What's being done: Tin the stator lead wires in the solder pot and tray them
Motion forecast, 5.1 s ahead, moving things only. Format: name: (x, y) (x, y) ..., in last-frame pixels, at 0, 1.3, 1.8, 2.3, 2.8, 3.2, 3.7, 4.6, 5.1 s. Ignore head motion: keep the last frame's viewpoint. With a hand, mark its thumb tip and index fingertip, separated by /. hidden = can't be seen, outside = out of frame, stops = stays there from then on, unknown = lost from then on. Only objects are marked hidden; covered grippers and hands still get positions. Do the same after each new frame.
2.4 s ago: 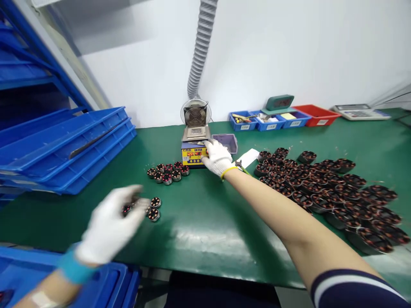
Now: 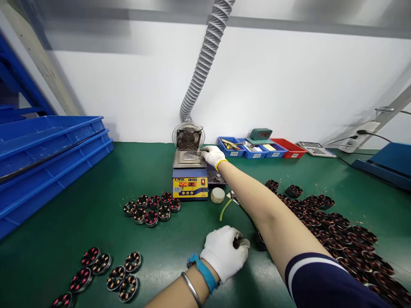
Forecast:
flat metal solder scraper: (196, 152) (197, 152) (197, 152) (196, 155) (197, 153) (193, 145) (196, 149) (201, 154) (201, 163)
right hand: (183, 153)/(180, 150) (185, 152)/(182, 149) (185, 154)/(182, 150) (185, 157)/(182, 153) (188, 153)/(184, 150) (174, 141)/(173, 142) (163, 146)/(165, 146) (187, 151)/(185, 153) (187, 160)/(184, 160)

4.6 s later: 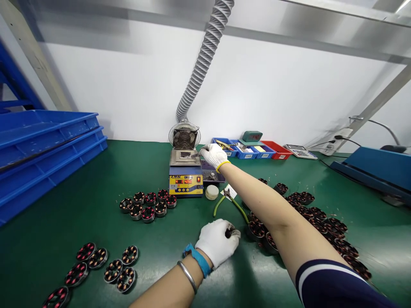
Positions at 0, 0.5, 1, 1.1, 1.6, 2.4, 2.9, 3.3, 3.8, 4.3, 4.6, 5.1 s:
flat metal solder scraper: (195, 153) (196, 161) (206, 159) (210, 158) (212, 157) (195, 162) (201, 160) (221, 165) (191, 167) (190, 171) stops
round copper-wound stator: (127, 280) (127, 280) (127, 280) (127, 280) (127, 280) (127, 280) (127, 280) (127, 280) (127, 280) (147, 283) (199, 267) (220, 246)
left hand: (217, 232)/(214, 232) (217, 232)/(215, 232) (216, 232)/(214, 231) (216, 232)/(214, 231) (215, 231)/(214, 230) (216, 232)/(214, 231) (215, 231)/(214, 230) (214, 231)/(213, 230) (195, 249)/(188, 235) (122, 285)/(114, 285) (171, 245)/(163, 246) (200, 222)/(190, 227)
right hand: (182, 150)/(181, 152) (182, 159)/(179, 159) (191, 158)/(188, 156) (198, 158)/(194, 156) (199, 158)/(196, 154) (178, 159)/(175, 157) (187, 159)/(184, 157) (203, 169)/(200, 164) (180, 172)/(178, 166) (163, 282)/(152, 259) (175, 283)/(169, 231) (201, 230)/(201, 231)

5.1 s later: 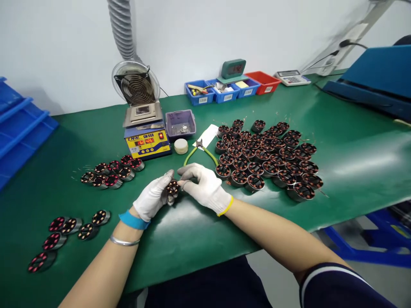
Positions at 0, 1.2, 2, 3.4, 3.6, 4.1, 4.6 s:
round copper-wound stator: (173, 189) (177, 174) (175, 176) (145, 82) (134, 88) (136, 94) (137, 97)
left hand: (156, 173)/(156, 179) (133, 175)/(138, 181) (164, 189)/(166, 180) (165, 177)/(167, 177) (167, 177)/(168, 177) (167, 177)/(168, 178) (149, 163)/(147, 158)
right hand: (162, 180)/(163, 180) (167, 177)/(168, 163) (166, 172)/(166, 165) (128, 95)/(127, 86) (124, 101)/(120, 92) (127, 106)/(123, 98) (125, 102)/(128, 96)

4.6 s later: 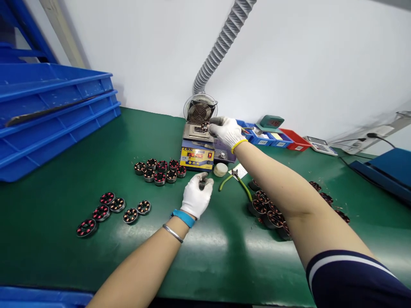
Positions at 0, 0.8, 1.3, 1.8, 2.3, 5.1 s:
round copper-wound stator: (206, 127) (205, 124) (193, 157) (195, 168) (211, 124) hidden
left hand: (191, 180)/(188, 174) (195, 184)/(192, 179) (187, 177)/(173, 162) (194, 183)/(178, 169) (198, 190)/(180, 167) outside
right hand: (189, 125)/(190, 121) (185, 126)/(185, 120) (181, 154)/(180, 144) (178, 168)/(177, 166) (192, 125)/(190, 122) (136, 227)/(134, 201)

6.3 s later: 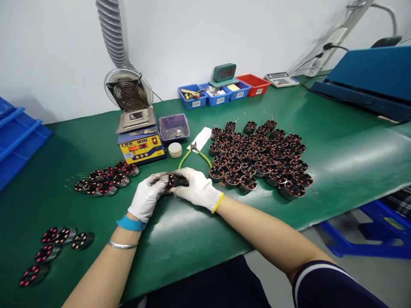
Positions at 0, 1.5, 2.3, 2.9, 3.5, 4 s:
round copper-wound stator: (171, 181) (173, 178) (174, 165) (134, 94) (133, 99) (131, 145)
left hand: (151, 177)/(149, 174) (147, 181)/(146, 186) (141, 173)/(145, 179) (160, 176)/(163, 175) (161, 176)/(162, 171) (130, 163)/(118, 156)
right hand: (153, 189)/(152, 173) (157, 183)/(159, 167) (156, 169)/(157, 153) (122, 109)/(112, 99) (121, 112)/(112, 104) (110, 150)/(107, 133)

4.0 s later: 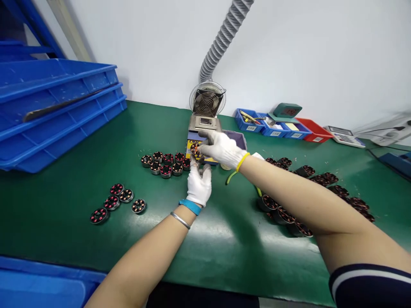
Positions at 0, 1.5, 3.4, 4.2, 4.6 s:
round copper-wound stator: (197, 151) (212, 116) outside hidden hidden
round copper-wound stator: (139, 206) (139, 206) (139, 206) (237, 204) (230, 201)
left hand: (188, 165)/(177, 154) (205, 178)/(189, 160) outside (225, 185)/(210, 181) (214, 191)/(204, 184)
right hand: (180, 147)/(180, 132) (190, 118)/(191, 113) (159, 228)/(154, 213) (203, 201)/(210, 178) (204, 202)/(205, 179)

